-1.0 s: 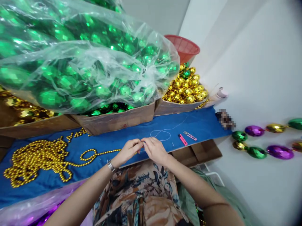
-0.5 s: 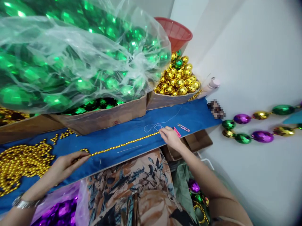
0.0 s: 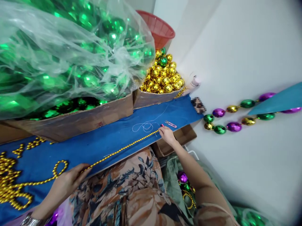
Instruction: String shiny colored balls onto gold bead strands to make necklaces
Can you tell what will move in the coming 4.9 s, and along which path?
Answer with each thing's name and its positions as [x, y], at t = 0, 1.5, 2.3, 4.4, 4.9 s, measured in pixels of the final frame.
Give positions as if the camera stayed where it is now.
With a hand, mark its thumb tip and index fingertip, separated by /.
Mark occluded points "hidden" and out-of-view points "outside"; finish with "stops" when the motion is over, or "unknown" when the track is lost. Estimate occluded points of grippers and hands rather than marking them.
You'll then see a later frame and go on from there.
long gold bead strand: [60, 169] [57, 176] [57, 175] hidden outside
pink thread snips: [171, 124] [171, 124] [171, 124] [169, 123] [113, 130]
thin white thread: [143, 127] [143, 127] [143, 127] hidden [80, 138]
left hand: [90, 171]/[89, 168] [81, 173]/[82, 173] [80, 172]/[81, 173] unknown
right hand: [160, 130]/[158, 131] [158, 136]/[158, 136] [157, 134]/[157, 135] [170, 124]/[170, 124] [114, 132]/[116, 130]

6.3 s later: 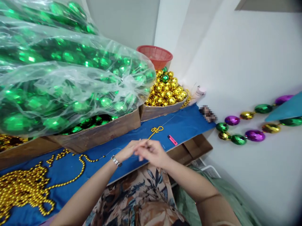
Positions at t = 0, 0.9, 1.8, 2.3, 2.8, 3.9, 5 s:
short gold bead strand: [156, 131] [156, 131] [173, 135] [152, 138] [126, 142] [115, 147] [115, 147]
pink thread snips: [147, 146] [177, 160] [187, 150] [165, 139] [166, 142] stops
long metal needle: [125, 159] [125, 159] [125, 159] [125, 159] [125, 159] [145, 146] [140, 186]
thin white thread: hidden [121, 150] [118, 150] [119, 150] [122, 151] [130, 156] [125, 153]
right hand: [138, 150]/[134, 151] [178, 162]/[177, 158] [188, 153]/[188, 147] [165, 141]/[165, 138] [140, 151]/[138, 150] [133, 155]/[133, 154] [123, 176]/[116, 177]

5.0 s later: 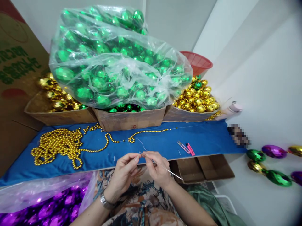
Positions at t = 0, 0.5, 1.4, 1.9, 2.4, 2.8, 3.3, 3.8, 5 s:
short gold bead strand: [146, 131] [146, 131] [146, 131] [146, 131] [146, 131] [146, 131] [192, 121] [177, 134] [177, 134]
long metal needle: [168, 170] [166, 170] [163, 173] [161, 172] [157, 165] [181, 115] [231, 55] hidden [150, 132]
thin white thread: [142, 144] [142, 145] [142, 145] [141, 144] [141, 144] [143, 143] [173, 119] [154, 137] [162, 133]
left hand: [139, 158]/[139, 156] [139, 158]/[140, 157] [140, 157]/[140, 156] [138, 152]/[139, 154] [141, 150]/[139, 154] [132, 139]/[131, 142] [159, 130]/[157, 134] [142, 131]/[141, 134] unknown
right hand: [148, 159]/[144, 156] [147, 160]/[144, 156] [146, 161]/[142, 157] [146, 161]/[141, 156] [143, 161]/[139, 161] [169, 119]/[169, 122] [247, 44]/[224, 51] [173, 105]/[169, 104] [160, 145]/[157, 144]

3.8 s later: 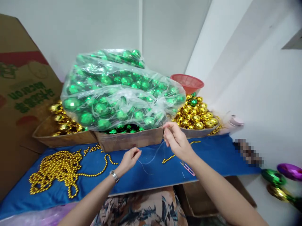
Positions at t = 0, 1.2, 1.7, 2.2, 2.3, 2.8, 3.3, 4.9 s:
long metal needle: hidden [144, 154] [155, 154] [155, 159] [155, 158] [146, 162] stops
clear plastic bag of green balls: [120, 94] [120, 94] [120, 94] [130, 86] [129, 85] [121, 86] [116, 85] [110, 75]
thin white thread: [151, 160] [163, 152] [166, 150] [153, 163] stops
right hand: [166, 130]/[162, 128] [160, 167]/[157, 166] [173, 166]/[168, 166] [166, 165]/[161, 169] [165, 165]/[161, 168] [160, 162]/[156, 161] [153, 120]/[155, 104] unknown

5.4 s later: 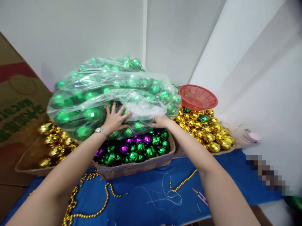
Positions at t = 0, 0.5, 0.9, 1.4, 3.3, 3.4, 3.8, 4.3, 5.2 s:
clear plastic bag of green balls: [112, 99] [112, 95] [114, 94] [111, 100] [129, 119] [123, 115] [120, 114] [125, 114] [134, 121]
left hand: [129, 126]/[131, 113] [126, 111]/[127, 103] [125, 106]/[124, 98] [125, 123]/[126, 117] [153, 142]/[155, 131] [150, 131]/[148, 121] [145, 122]/[145, 114] [147, 132]/[149, 125] [157, 158]/[159, 153]

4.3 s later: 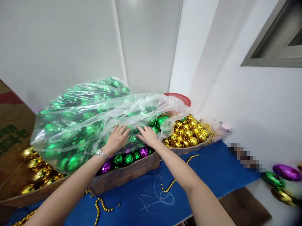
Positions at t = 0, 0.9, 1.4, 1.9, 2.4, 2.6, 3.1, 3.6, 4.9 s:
long metal needle: [148, 196] [149, 194] [149, 193] [150, 187] [153, 183] [155, 177] [145, 183] [147, 186] [147, 200]
clear plastic bag of green balls: [101, 122] [108, 127] stops
shiny purple ball: [144, 152] [144, 152] [144, 152] [144, 153] [143, 151] [138, 158] [127, 176] [134, 183] [132, 191]
thin white thread: [158, 198] [158, 198] [148, 204] [149, 205] [149, 204] [148, 204] [148, 205] [146, 206] [153, 187]
left hand: [129, 137]/[131, 131] [140, 159]/[142, 154] [131, 156]/[133, 153] [145, 155]/[145, 148] [147, 153]/[146, 146] [137, 157]/[138, 149] [130, 183]/[126, 168] [135, 188]/[134, 172] [134, 196]/[131, 180]
right hand: [136, 137]/[136, 127] [161, 189]/[161, 190] [161, 203]/[158, 202] [162, 199]/[156, 196] [164, 192]/[160, 190] [165, 190]/[160, 188] [160, 191]/[156, 189] [156, 192]/[151, 191] [151, 203]/[147, 205]

